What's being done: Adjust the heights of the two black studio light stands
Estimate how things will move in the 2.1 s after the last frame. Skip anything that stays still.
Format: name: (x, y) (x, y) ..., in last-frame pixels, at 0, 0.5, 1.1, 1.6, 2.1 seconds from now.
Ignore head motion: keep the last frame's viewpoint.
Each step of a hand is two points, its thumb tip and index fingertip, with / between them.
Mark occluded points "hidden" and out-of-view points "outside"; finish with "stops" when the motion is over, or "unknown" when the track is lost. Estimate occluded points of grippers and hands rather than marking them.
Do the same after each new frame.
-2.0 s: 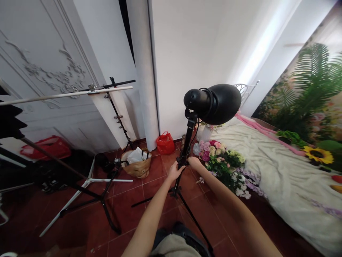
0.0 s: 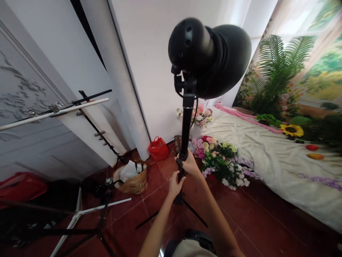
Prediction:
black studio light stand with lamp head: (186, 121) (187, 104) (183, 105) (182, 105) (181, 104)
left hand: (184, 178)/(182, 173) (189, 171)/(187, 172) stops
right hand: (176, 158)/(180, 153) (175, 148)/(180, 145) (182, 166)/(186, 149) (197, 181)/(190, 175) (192, 172)/(189, 169)

